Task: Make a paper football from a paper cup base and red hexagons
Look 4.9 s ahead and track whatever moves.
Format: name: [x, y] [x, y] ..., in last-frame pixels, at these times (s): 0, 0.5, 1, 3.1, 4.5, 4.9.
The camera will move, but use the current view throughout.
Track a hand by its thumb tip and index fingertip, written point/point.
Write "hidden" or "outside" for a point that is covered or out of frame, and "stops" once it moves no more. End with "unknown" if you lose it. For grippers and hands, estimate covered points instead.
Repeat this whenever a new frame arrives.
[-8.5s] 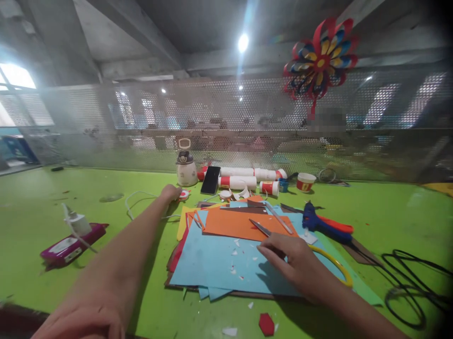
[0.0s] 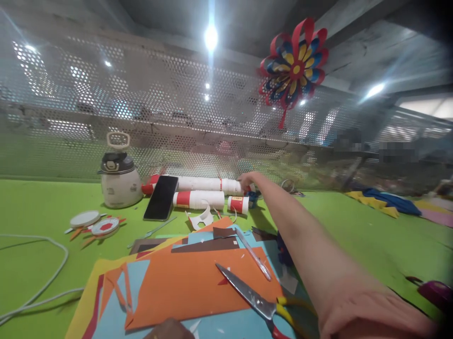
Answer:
red and white paper cup: [242, 186] [242, 177] [242, 164] [197, 308] [184, 290] [177, 287]
red and white paper cup: hidden hidden hidden [243, 185] [244, 252] [241, 280]

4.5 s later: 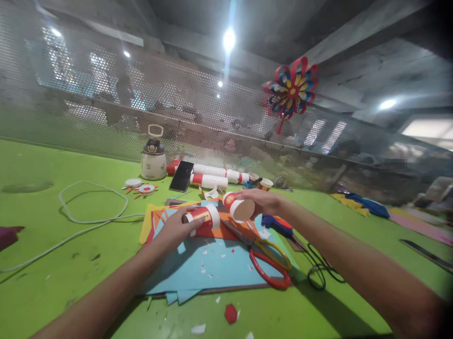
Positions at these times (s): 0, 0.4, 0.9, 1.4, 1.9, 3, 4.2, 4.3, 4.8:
scissors with red and yellow handles: [253, 248] [253, 248] [253, 248] [253, 248] [253, 248] [256, 247] [258, 233] [256, 230] [261, 232]
red and white paper cup: [203, 219] [200, 215] [176, 189] [158, 194] stops
red and white paper cup: [239, 206] [236, 214] [246, 224] [243, 228] [229, 237] [206, 207] [201, 195] [202, 195] [209, 201]
left hand: [204, 218]/[199, 211] [203, 216]/[195, 208] [177, 201]/[176, 183] [160, 190]/[157, 186] [211, 208]/[211, 198] [205, 208]/[203, 200] [202, 203]/[190, 191] [204, 207]/[192, 189] [208, 216]/[202, 192]
right hand: [233, 197]/[230, 201] [227, 211]/[226, 203] [248, 239]/[242, 215] [247, 243]/[240, 221] [238, 249]/[228, 223] [262, 255]/[250, 240] [252, 243]/[247, 224] [253, 243]/[248, 224] [255, 237]/[252, 225]

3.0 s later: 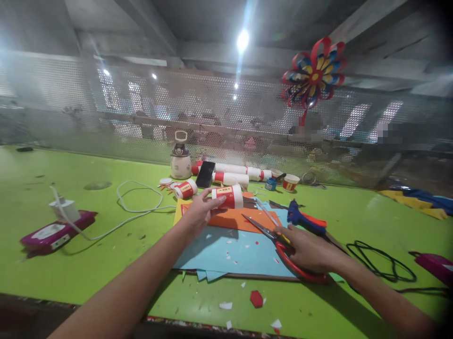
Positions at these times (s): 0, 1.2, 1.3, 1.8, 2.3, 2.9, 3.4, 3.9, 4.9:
scissors with red and yellow handles: [283, 243] [283, 226] [281, 222] [286, 224] [291, 210] [303, 216] [296, 220] [286, 232] [299, 212]
red and white paper cup: [228, 197] [223, 187] [224, 187] [230, 192] [249, 209] [264, 223] [260, 224] [254, 229] [260, 223]
left hand: [227, 197]/[224, 191] [224, 194]/[213, 184] [226, 197]/[214, 182] [230, 205]/[224, 184] [247, 218]/[246, 200] [253, 236]/[255, 203] [259, 227]/[252, 212] [259, 227]/[258, 217] [260, 229]/[251, 205]
right hand: [288, 249]/[274, 234] [276, 234]/[270, 216] [277, 233]/[271, 215] [279, 228]/[275, 216] [279, 219]/[277, 207] [283, 226]/[282, 206] [274, 233]/[275, 211] [271, 241]/[268, 225] [280, 220]/[278, 204]

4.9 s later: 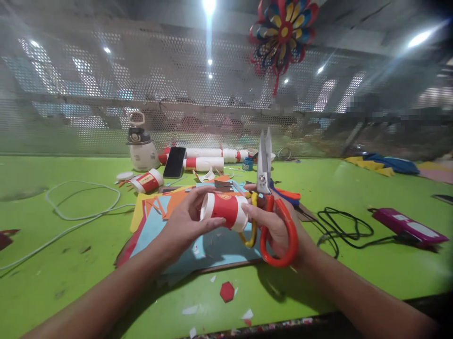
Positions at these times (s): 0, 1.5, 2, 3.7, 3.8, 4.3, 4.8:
scissors with red and yellow handles: [265, 192] hidden [246, 234] stops
red and white paper cup: [225, 210] [184, 190] [184, 191] [192, 197] [192, 198] [191, 198] [192, 203]
left hand: [224, 218]/[215, 191] [179, 189]/[182, 160] [179, 189]/[183, 162] [184, 198]/[189, 164] [184, 198]/[189, 164] [183, 199]/[189, 168] [182, 202]/[191, 175]

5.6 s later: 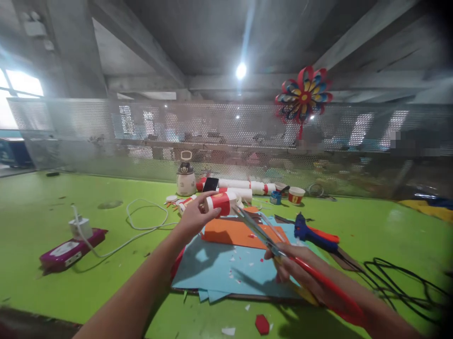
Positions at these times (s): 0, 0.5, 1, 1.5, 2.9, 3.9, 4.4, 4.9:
red and white paper cup: [222, 204] [231, 208] [236, 212] [239, 211] stops
left hand: [222, 209]/[218, 194] [230, 218]/[226, 200] [236, 223]/[228, 202] [236, 218]/[229, 202] [238, 221]/[231, 203] [237, 219]/[237, 206] [235, 216]/[236, 211] [236, 217]/[237, 212]
right hand: [280, 256]/[271, 266] [262, 262]/[265, 254] [269, 256]/[271, 235] [281, 250]/[274, 235] [289, 256]/[273, 240] [283, 256]/[268, 246] [277, 256]/[266, 250] [277, 259]/[265, 252]

